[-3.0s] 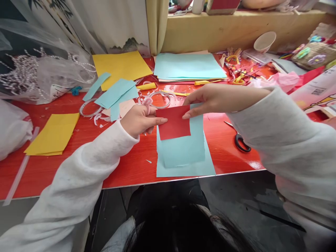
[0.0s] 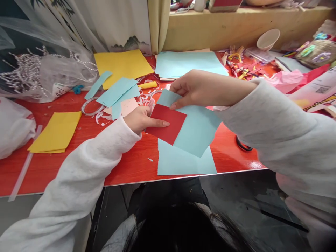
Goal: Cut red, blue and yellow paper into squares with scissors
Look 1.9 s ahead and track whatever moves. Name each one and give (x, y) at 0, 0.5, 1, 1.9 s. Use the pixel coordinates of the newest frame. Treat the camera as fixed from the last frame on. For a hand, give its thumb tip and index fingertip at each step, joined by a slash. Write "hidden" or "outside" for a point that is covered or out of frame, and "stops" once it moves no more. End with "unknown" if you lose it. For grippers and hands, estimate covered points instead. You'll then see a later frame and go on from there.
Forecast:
red paper square: (166, 124) (160, 107) (157, 107) (135, 95)
light blue paper sheet: (189, 126) (179, 95) (173, 93) (144, 73)
black-handled scissors: (242, 143) (242, 143) (255, 132) (171, 109)
left hand: (170, 124)/(170, 117) (165, 105)/(155, 106) (157, 106)/(140, 116) (139, 93)/(122, 111)
right hand: (170, 109)/(174, 106) (249, 143)/(251, 136) (251, 139)/(254, 133) (180, 124)/(165, 123)

